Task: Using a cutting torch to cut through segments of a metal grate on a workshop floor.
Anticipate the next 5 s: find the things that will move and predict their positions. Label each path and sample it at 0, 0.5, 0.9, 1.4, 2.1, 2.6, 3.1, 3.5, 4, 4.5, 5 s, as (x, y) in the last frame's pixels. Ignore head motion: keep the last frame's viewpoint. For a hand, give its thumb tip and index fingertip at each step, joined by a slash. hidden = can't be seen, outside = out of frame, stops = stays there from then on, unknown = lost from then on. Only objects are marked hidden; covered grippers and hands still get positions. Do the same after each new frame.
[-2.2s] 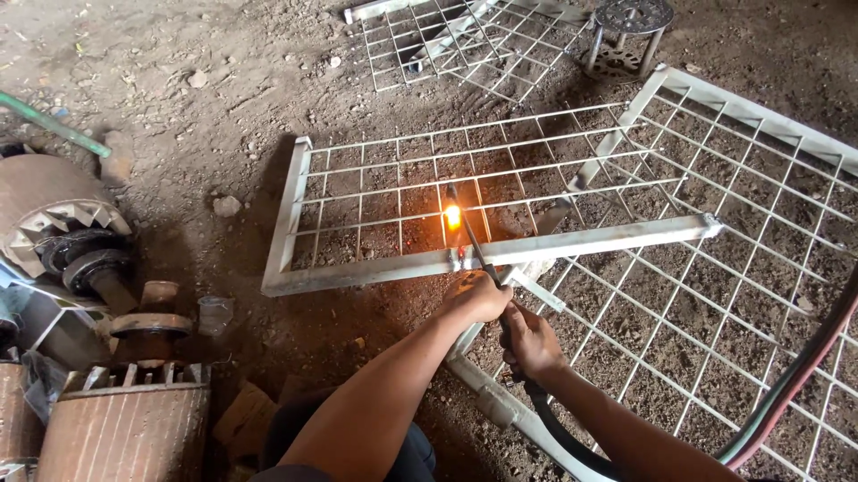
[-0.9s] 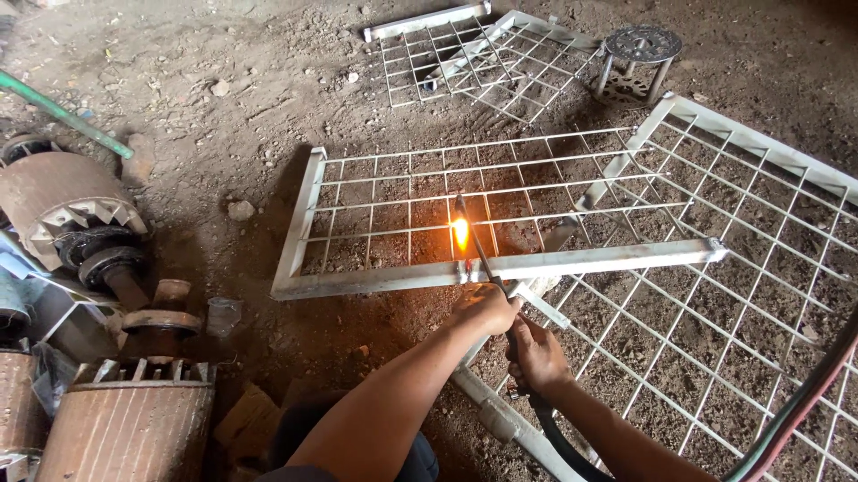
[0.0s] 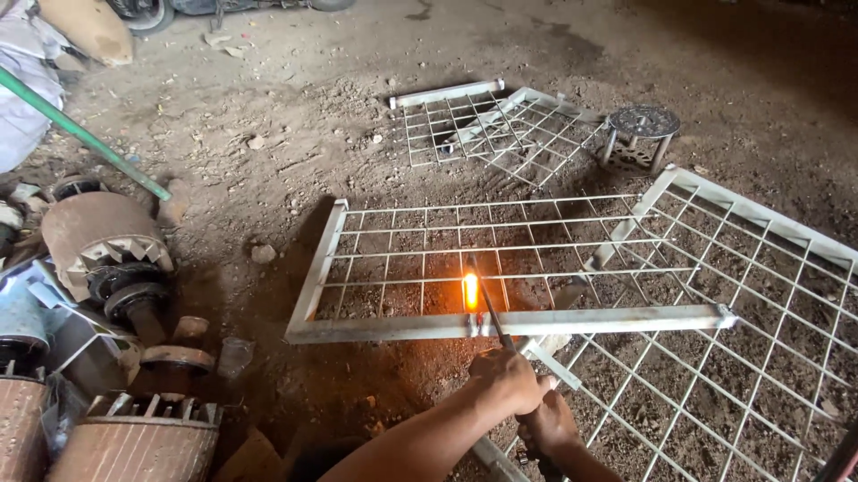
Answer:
right hand: (526, 386)/(524, 416) (528, 378)/(523, 411) (530, 377)/(523, 410) (529, 377)/(523, 405) stops

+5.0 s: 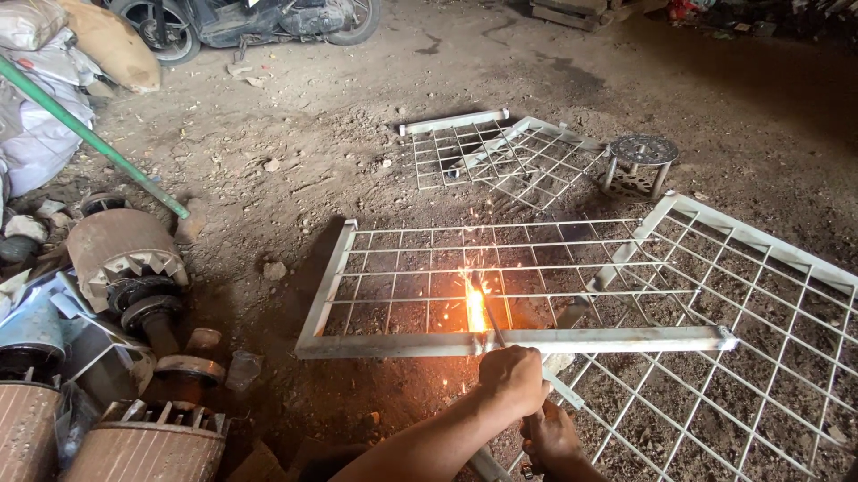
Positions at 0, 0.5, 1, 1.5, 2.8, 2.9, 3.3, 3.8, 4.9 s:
gas cutting torch with hoses: (507, 348) (505, 348) (522, 336) (532, 320) (536, 326) stops
left hand: (545, 389)/(526, 377) (545, 386)/(526, 379) (552, 378)/(527, 363) (564, 353)/(539, 333) (582, 366)/(550, 333) (581, 365)/(550, 333) (585, 367)/(553, 337) stops
right hand: (531, 396)/(525, 421) (527, 397)/(525, 417) (549, 375)/(543, 395) (559, 352)/(551, 352) (545, 352)/(542, 342) (546, 353)/(544, 338) (551, 340)/(543, 349) (550, 342)/(543, 342) (550, 357)/(547, 341)

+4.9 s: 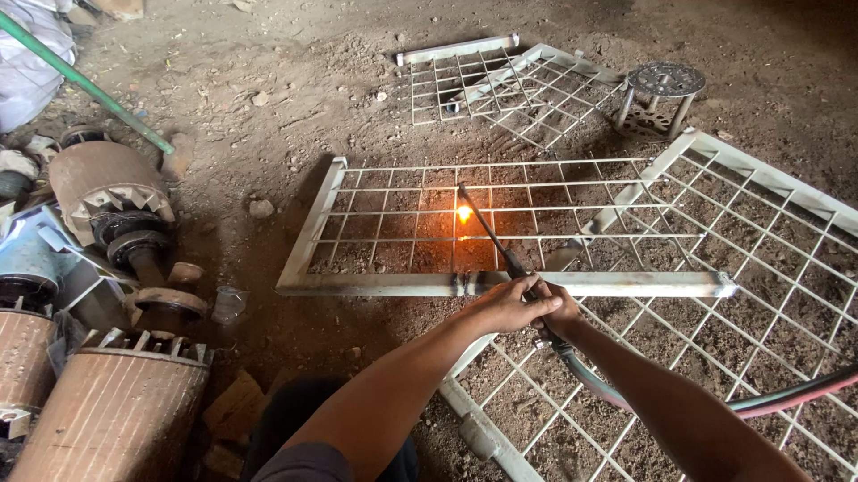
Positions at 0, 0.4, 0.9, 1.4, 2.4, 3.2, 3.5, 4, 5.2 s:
gas cutting torch with hoses: (517, 270) (517, 270) (517, 271) (517, 270) (516, 270) (516, 268) (517, 267) (517, 267) (503, 210)
left hand: (556, 306)/(534, 278) (556, 305)/(547, 299) (556, 308)/(542, 291) (557, 307)/(536, 279) (556, 306)/(540, 283) (557, 305)/(533, 276) (557, 304)/(534, 276) (558, 303)/(533, 275) (515, 217)/(507, 233)
right hand: (530, 298)/(530, 283) (530, 297)/(528, 284) (530, 300)/(530, 285) (529, 299)/(526, 289) (529, 296)/(526, 290) (531, 289)/(526, 291) (529, 295)/(525, 290) (529, 285)/(523, 288) (522, 223)/(512, 251)

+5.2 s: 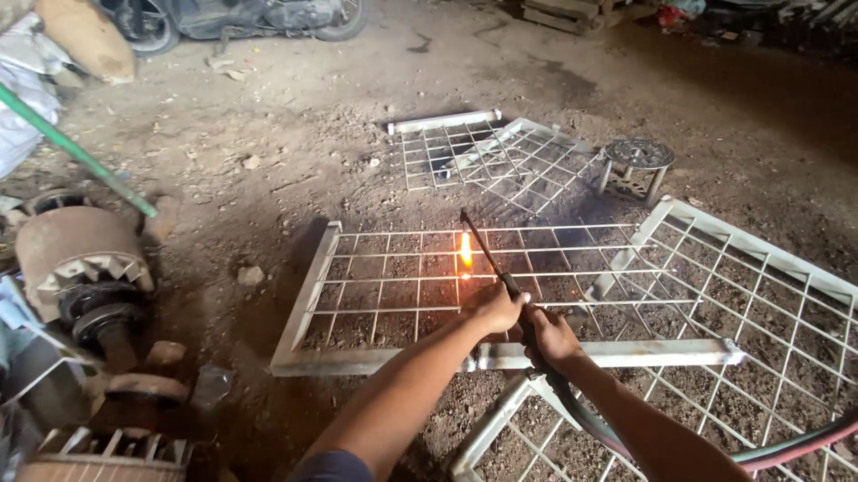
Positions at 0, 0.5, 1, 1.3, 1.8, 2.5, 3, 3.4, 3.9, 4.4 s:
left hand: (525, 297)/(516, 312) (480, 305)/(486, 283) (503, 301)/(495, 304) (507, 304)/(497, 305) (504, 304)/(495, 302) (500, 301)/(492, 287) (497, 302)/(491, 294) (498, 297)/(490, 287) (481, 267)/(485, 276) (485, 268)/(487, 271)
right hand: (535, 304)/(525, 333) (507, 327)/(509, 317) (505, 332)/(505, 321) (501, 331)/(502, 325) (510, 307)/(511, 331) (512, 303)/(513, 335) (511, 300)/(517, 333) (514, 294)/(515, 327) (510, 289)/(516, 322) (512, 284)/(513, 314)

